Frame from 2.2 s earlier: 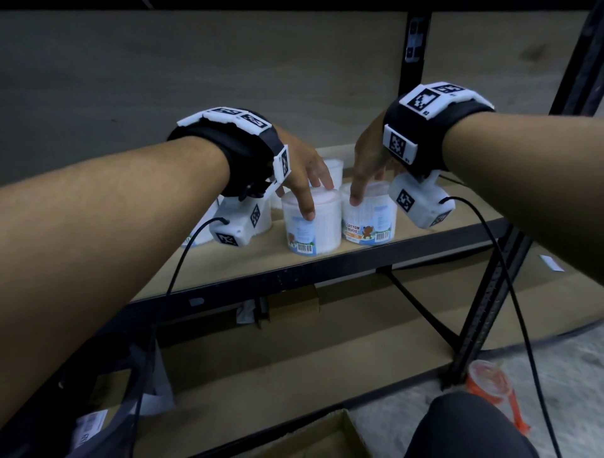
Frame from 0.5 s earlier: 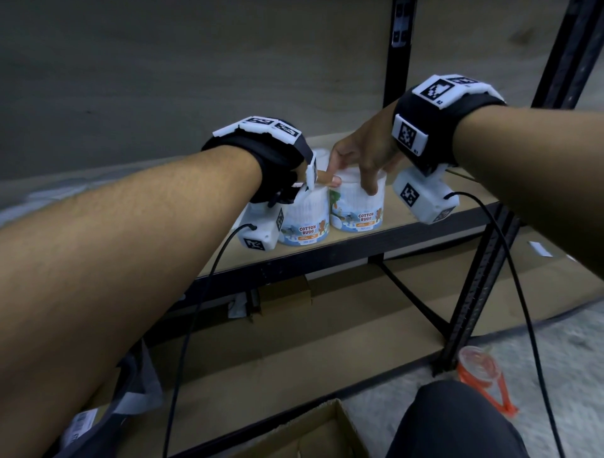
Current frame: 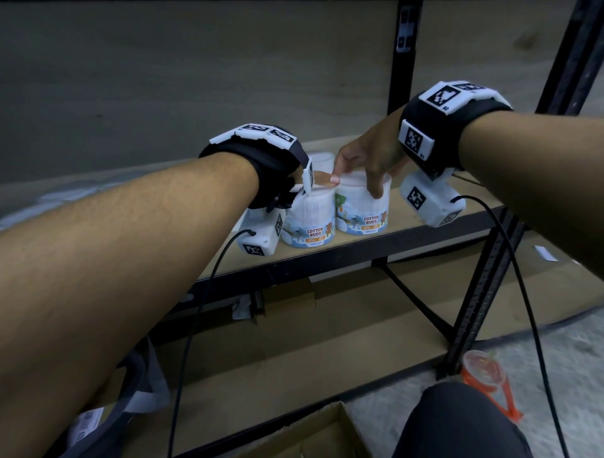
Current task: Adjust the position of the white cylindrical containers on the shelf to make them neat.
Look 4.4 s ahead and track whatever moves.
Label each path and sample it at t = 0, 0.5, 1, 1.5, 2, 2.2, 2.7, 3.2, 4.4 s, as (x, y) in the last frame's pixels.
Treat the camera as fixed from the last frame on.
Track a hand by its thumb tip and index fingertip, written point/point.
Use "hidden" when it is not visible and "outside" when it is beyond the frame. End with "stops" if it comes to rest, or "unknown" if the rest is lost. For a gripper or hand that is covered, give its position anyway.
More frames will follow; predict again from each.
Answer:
white cotton buds tub: hidden (235, 203) (235, 203) (233, 204) (235, 206) (236, 209) (239, 218) (244, 225) (242, 228)
white cotton buds tub: hidden hidden (183, 214) (184, 214) (184, 216) (182, 220) (181, 229) (179, 238) (169, 239)

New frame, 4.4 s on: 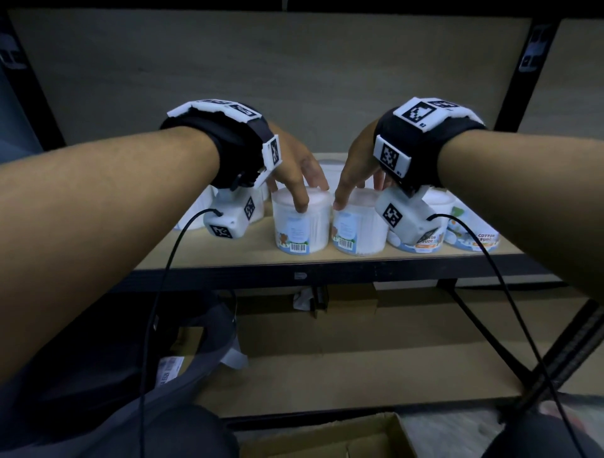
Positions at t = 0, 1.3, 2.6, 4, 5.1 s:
left hand: (305, 205)/(326, 189) (337, 202)/(300, 188) (328, 215)/(326, 193) (327, 217)/(322, 202) (205, 175)/(199, 154)
right hand: (339, 205)/(355, 187) (359, 211)/(336, 191) (354, 210)/(348, 194) (354, 207)/(347, 194) (222, 183)/(231, 163)

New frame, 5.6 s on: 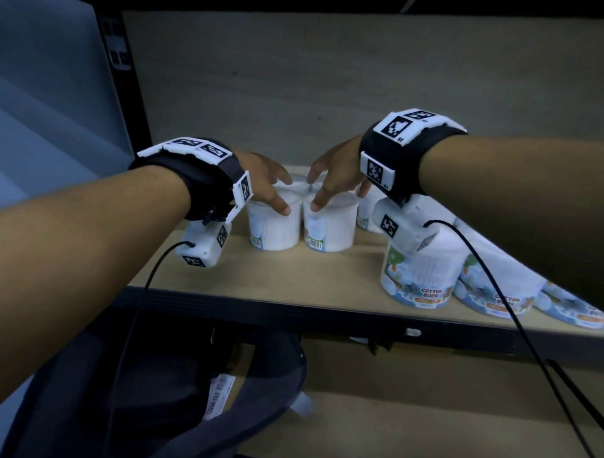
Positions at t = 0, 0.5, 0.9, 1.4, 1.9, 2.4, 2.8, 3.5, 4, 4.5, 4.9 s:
white cotton buds tub: (330, 222) (330, 223) (330, 226) (333, 234) (338, 248) (345, 263) (344, 261) (348, 261) stops
white cotton buds tub: (276, 220) (275, 223) (274, 225) (274, 234) (274, 245) (275, 255) (274, 253) (277, 253) stops
left hand: (292, 205)/(290, 175) (293, 212)/(295, 188) (292, 215)/(293, 191) (292, 223)/(294, 201) (296, 230)/(297, 208) (298, 243)/(300, 215) (287, 246)/(306, 200) (282, 241)/(310, 217) (310, 257)/(305, 224) (304, 250)/(317, 206) (280, 248)/(318, 214)
right hand: (309, 201)/(315, 172) (311, 211)/(316, 190) (314, 218)/(322, 196) (318, 224)/(323, 202) (319, 242)/(329, 214) (327, 253)/(330, 225) (312, 222)/(338, 198) (327, 247)/(338, 222) (348, 250)/(325, 226) (324, 236)/(328, 212) (320, 248)/(342, 219)

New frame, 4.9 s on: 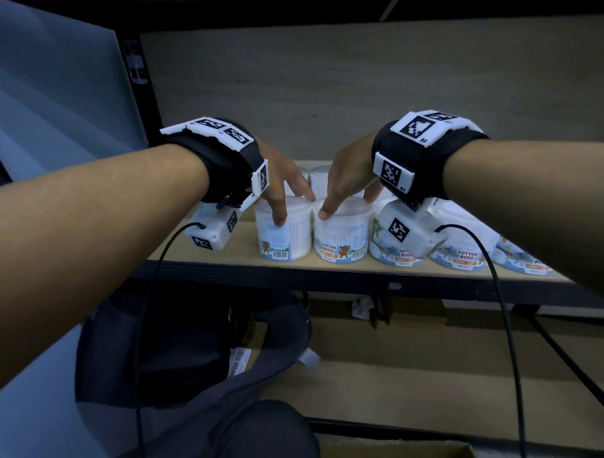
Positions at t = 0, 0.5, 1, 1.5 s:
left hand: (284, 222)/(315, 196) (296, 223)/(307, 207) (313, 212)/(301, 203) (308, 212)/(298, 204)

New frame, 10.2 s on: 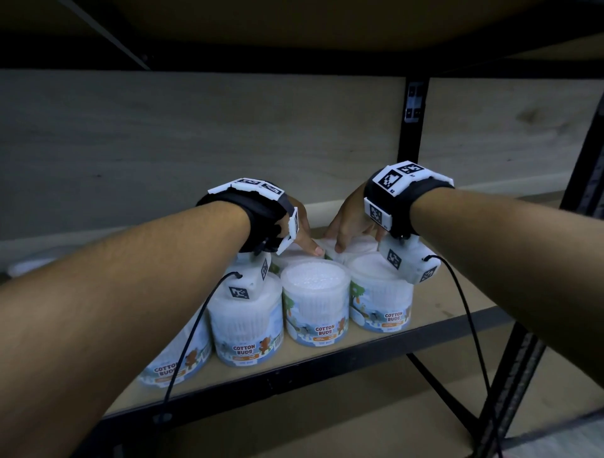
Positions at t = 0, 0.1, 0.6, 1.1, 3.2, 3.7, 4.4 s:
left hand: (321, 246)/(298, 239) (324, 246)/(297, 243) (279, 233)/(269, 226) (194, 245)/(197, 216) unknown
right hand: (344, 245)/(335, 235) (345, 247)/(334, 236) (310, 229)/(300, 210) (243, 233)/(248, 227) unknown

